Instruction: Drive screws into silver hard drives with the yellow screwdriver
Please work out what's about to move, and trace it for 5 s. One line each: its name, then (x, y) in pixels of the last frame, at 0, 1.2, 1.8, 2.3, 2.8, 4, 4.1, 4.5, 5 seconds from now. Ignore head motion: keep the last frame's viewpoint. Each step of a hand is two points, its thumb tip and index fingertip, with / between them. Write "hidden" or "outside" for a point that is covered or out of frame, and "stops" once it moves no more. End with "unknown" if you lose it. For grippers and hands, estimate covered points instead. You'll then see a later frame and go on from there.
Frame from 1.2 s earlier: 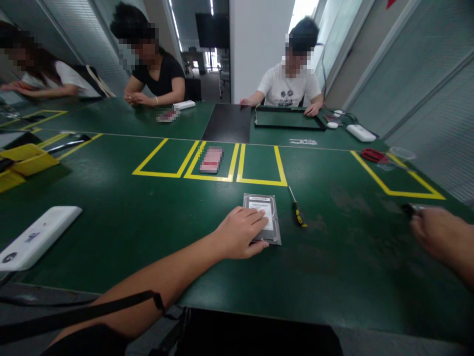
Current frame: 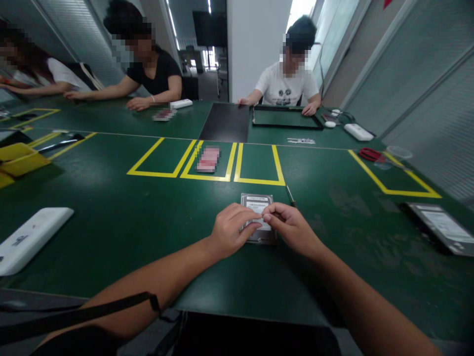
silver hard drive: (258, 218) (258, 218) (257, 218) (257, 217) (259, 212) (259, 208) stops
left hand: (259, 225)/(261, 218) (256, 220)/(255, 220) (247, 212)/(247, 213) (243, 214)/(244, 214) (243, 221)/(243, 222) (244, 227)/(243, 230) stops
right hand: (264, 216)/(263, 219) (277, 207)/(276, 210) (255, 245)/(252, 234) (257, 243)/(254, 234) (257, 236)/(254, 228) (257, 230)/(254, 220) stops

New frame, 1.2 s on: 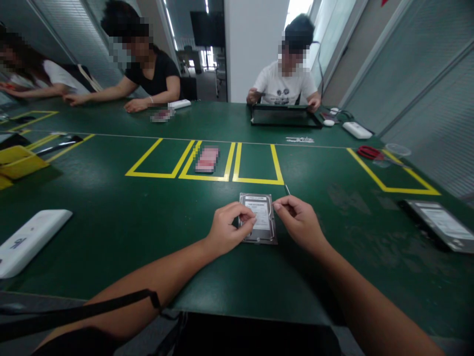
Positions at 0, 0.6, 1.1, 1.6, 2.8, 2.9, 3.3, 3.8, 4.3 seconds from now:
silver hard drive: (258, 218) (256, 218) (255, 217) (257, 211) (258, 207) stops
left hand: (254, 219)/(253, 220) (246, 212)/(245, 213) (241, 214)/(242, 214) (242, 221)/(241, 222) (243, 227)/(242, 230) stops
right hand: (275, 206)/(274, 210) (254, 245)/(251, 234) (255, 243)/(252, 234) (256, 236)/(253, 227) (256, 229)/(253, 220) (256, 229)/(253, 220) (256, 229)/(252, 220) (259, 229)/(254, 220) (278, 212)/(281, 211)

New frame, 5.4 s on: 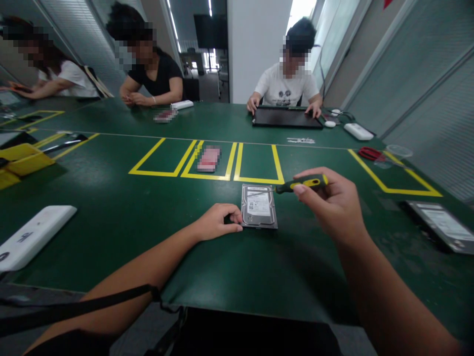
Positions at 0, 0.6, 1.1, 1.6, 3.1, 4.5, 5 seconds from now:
yellow and black screwdriver: (295, 185) (256, 196) (254, 196) (251, 196) (246, 198) stops
right hand: (295, 186)/(295, 182) (250, 193)/(257, 195) (248, 194)/(256, 195) (245, 198)/(250, 194) (248, 194)/(245, 187) (246, 195)/(241, 192) (244, 198)/(241, 192)

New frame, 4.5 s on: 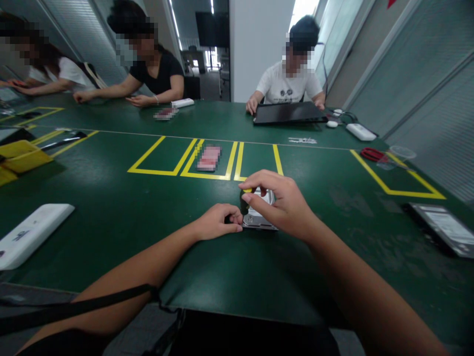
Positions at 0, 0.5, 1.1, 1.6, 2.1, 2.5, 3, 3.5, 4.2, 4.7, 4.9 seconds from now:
yellow and black screwdriver: (245, 201) (245, 201) (247, 202) (247, 201) (248, 201) (249, 203) (250, 203) (258, 200) (306, 211) (298, 199) (295, 201)
left hand: (242, 229)/(240, 225) (243, 228)/(239, 226) (243, 229)/(240, 226) (243, 229)/(240, 225) (242, 228)/(239, 226) (242, 229)/(240, 225) (243, 228)/(240, 225) (243, 230)/(239, 226) (254, 235)/(259, 223) (260, 230)/(269, 218) (258, 230)/(268, 219)
right hand: (247, 196)/(241, 192) (244, 199)/(242, 192) (243, 200)/(244, 194) (245, 198)/(246, 195) (246, 204)/(241, 194) (247, 205)/(239, 193) (248, 208)/(242, 196) (255, 205)/(251, 194) (306, 210)/(293, 203) (306, 215)/(290, 207) (308, 216)/(289, 209)

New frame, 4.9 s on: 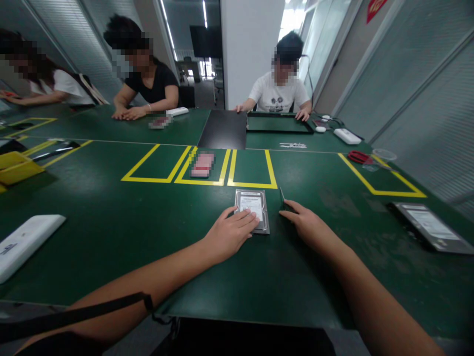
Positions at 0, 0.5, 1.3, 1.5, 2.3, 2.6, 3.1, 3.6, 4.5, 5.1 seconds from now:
right hand: (298, 218)/(280, 212) (297, 218)/(280, 209) (299, 216)/(281, 205) (299, 217)/(283, 206) (297, 220)/(281, 210) (299, 220)/(285, 209) (376, 209)/(377, 210) (390, 213)/(393, 217) (397, 223)/(398, 225) (402, 227)/(404, 231)

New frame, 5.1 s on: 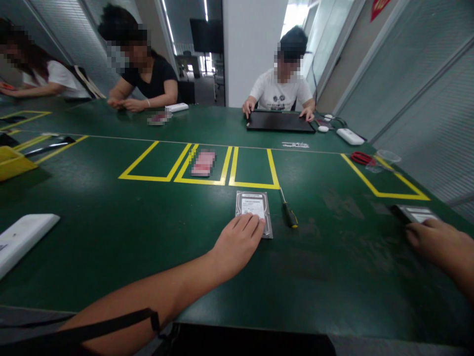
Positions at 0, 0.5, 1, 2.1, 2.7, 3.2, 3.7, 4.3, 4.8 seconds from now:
left hand: (256, 235)/(264, 222) (256, 235)/(264, 222) (256, 236)/(264, 222) (256, 236)/(263, 222) (263, 236)/(265, 221) (260, 226)/(262, 223) (263, 226)/(264, 224) (258, 220)/(259, 222) (271, 231)/(267, 230)
right hand: (406, 230)/(408, 234) (418, 242)/(407, 236) (419, 241)/(409, 236) (365, 202)/(371, 208) (280, 211)/(281, 218) (265, 222)/(266, 228) (266, 221)/(265, 228) (284, 215)/(280, 216) (291, 212)/(289, 209)

